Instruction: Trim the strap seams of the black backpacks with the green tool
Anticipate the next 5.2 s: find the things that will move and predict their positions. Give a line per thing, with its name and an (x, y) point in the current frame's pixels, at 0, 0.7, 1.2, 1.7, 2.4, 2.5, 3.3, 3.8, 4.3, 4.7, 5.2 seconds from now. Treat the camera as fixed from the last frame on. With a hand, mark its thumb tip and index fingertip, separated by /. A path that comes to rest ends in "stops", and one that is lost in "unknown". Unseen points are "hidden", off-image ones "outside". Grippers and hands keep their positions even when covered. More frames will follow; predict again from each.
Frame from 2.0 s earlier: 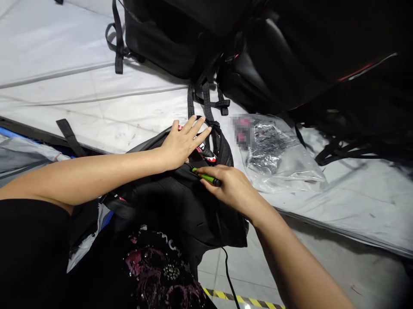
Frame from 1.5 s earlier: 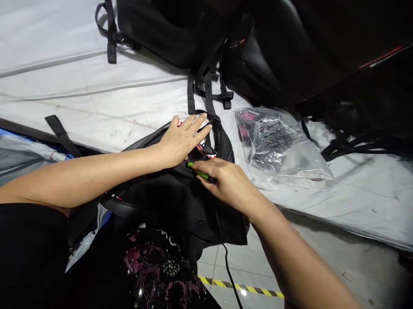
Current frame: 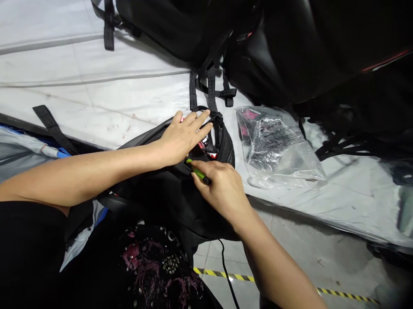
green pen-shaped trimming tool: (199, 172) (183, 176) (154, 183) (145, 181) (145, 177) (141, 178) (142, 164) (147, 165) (146, 164) (134, 139) (274, 128)
black backpack with printed trim: (177, 187) (170, 192) (164, 206) (167, 205) (170, 204) (169, 204) (164, 195) (165, 195) (163, 193) (159, 172) (187, 140)
left hand: (267, 146)/(291, 121) (242, 155)/(274, 113) (233, 145)/(268, 115) (230, 144)/(244, 106) (229, 143)/(244, 111) (230, 143)/(244, 112) (229, 142)/(243, 113) (229, 141)/(242, 113) (230, 141)/(243, 114) (228, 139)/(240, 112) (224, 132)/(233, 108)
right hand: (274, 172)/(269, 164) (265, 172)/(259, 163) (254, 169)/(249, 160) (246, 165)/(242, 154) (240, 159)/(235, 150) (240, 160)/(236, 150) (238, 159)/(233, 150) (241, 160)/(236, 152) (239, 160)/(234, 151) (234, 159)/(230, 149) (365, 187)/(360, 176)

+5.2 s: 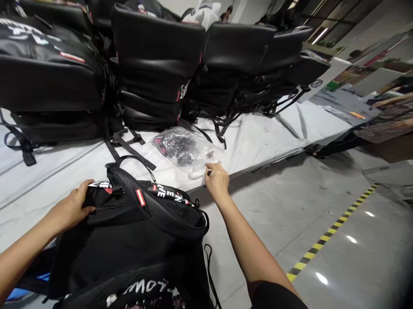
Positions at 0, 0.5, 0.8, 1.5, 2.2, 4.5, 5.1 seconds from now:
green pen-shaped trimming tool: (209, 172) (199, 186) (189, 199) (148, 257) hidden (27, 142) (167, 202)
black backpack with printed trim: (132, 232) (125, 238) (121, 250) hidden outside hidden (34, 140)
small black and pink tag: hidden hidden (208, 166) (78, 275) (53, 300) hidden hidden
left hand: (169, 201)/(169, 179) (169, 204)/(168, 180) (170, 203)/(169, 179) (204, 204)/(205, 208) (177, 218)/(156, 202) unknown

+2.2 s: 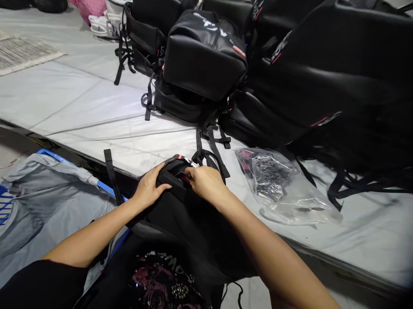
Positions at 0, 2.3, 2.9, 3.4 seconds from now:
green pen-shaped trimming tool: hidden (247, 89) (255, 168) (259, 201)
black backpack with printed trim: (187, 219) hidden (227, 87) (159, 108)
right hand: (267, 176)/(262, 175) (365, 47)/outside unknown

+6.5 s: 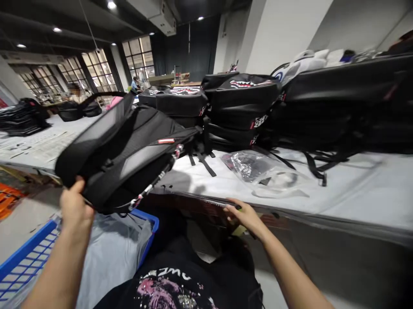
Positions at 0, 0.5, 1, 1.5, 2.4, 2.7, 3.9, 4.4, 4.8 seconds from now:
green pen-shaped trimming tool: (236, 207) (243, 181) (272, 174) (270, 175) (266, 176) (262, 174) (258, 182) (252, 193) (249, 191)
black backpack with printed trim: (126, 156) (217, 170) (249, 160) (225, 169) (231, 169) (231, 169) (228, 175) (218, 191) (217, 189)
left hand: (159, 174)/(158, 170) (272, 214)/(271, 218) (297, 176)/(289, 174) (290, 166)/(283, 163) (293, 188)/(290, 184) (292, 187)/(289, 185) (293, 187)/(290, 185) (292, 188)/(291, 181) (284, 182)/(285, 173)
right hand: (305, 202)/(303, 196) (307, 202)/(308, 191) (294, 197)/(296, 185) (307, 208)/(308, 203) (310, 180)/(307, 186) (302, 178)/(301, 185) (300, 181)/(299, 186) (299, 184)/(299, 188) (300, 185)/(300, 180)

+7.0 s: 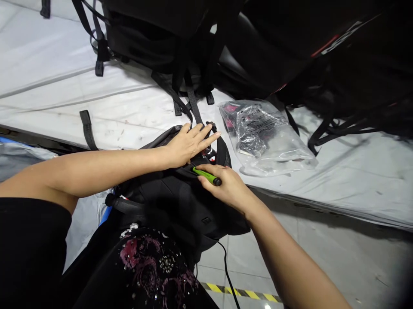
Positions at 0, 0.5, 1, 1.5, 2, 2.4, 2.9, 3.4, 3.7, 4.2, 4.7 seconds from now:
green pen-shaped trimming tool: (206, 176) (205, 172) (206, 174) (208, 175) (208, 175) (205, 175) (174, 172) (162, 178) (167, 178) (162, 178) (161, 175)
black backpack with printed trim: (181, 187) (179, 186) (181, 187) (181, 187) (182, 187) (181, 187) (176, 198) (176, 204) (179, 206) (177, 206) (174, 202)
left hand: (267, 157)/(296, 131) (267, 153)/(291, 126) (266, 154)/(290, 127) (266, 154)/(289, 128) (266, 155)/(290, 129) (249, 160)/(284, 127) (245, 155)/(277, 123) (234, 151)/(251, 115) (234, 148)/(253, 116) stops
right hand: (277, 175)/(273, 168) (278, 173)/(271, 166) (280, 175)/(270, 169) (278, 174)/(273, 168) (276, 172)/(271, 166) (276, 173)/(271, 167) (257, 166)/(254, 159) (256, 167)/(252, 160) (255, 166)/(251, 159) (248, 165)/(245, 158) (246, 165)/(243, 157)

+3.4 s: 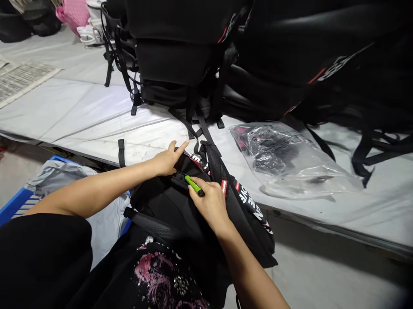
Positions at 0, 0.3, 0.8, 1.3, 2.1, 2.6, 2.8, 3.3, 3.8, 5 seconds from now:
green pen-shaped trimming tool: (194, 185) (197, 186) (194, 186) (193, 184) (203, 153) (268, 146) (266, 144) (262, 140) (258, 137) (245, 183)
black backpack with printed trim: (200, 210) (202, 213) (201, 212) (199, 209) (205, 173) (214, 170) (214, 171) (214, 168) (212, 169) (202, 194)
left hand: (251, 169)/(266, 139) (251, 166)/(268, 140) (251, 167)/(269, 141) (251, 166)/(269, 141) (251, 164)/(263, 140) (252, 163)/(261, 141) (251, 163)/(261, 141) (251, 163)/(260, 141) (252, 163)/(261, 140) (312, 207)/(320, 194)
right hand: (270, 184)/(266, 177) (269, 183)/(266, 176) (263, 181)/(260, 175) (261, 181)/(258, 174) (255, 178)/(254, 173) (376, 186)/(374, 180) (359, 177)/(362, 168) (362, 182)/(361, 182) (348, 179)/(354, 179) (332, 214)/(325, 216)

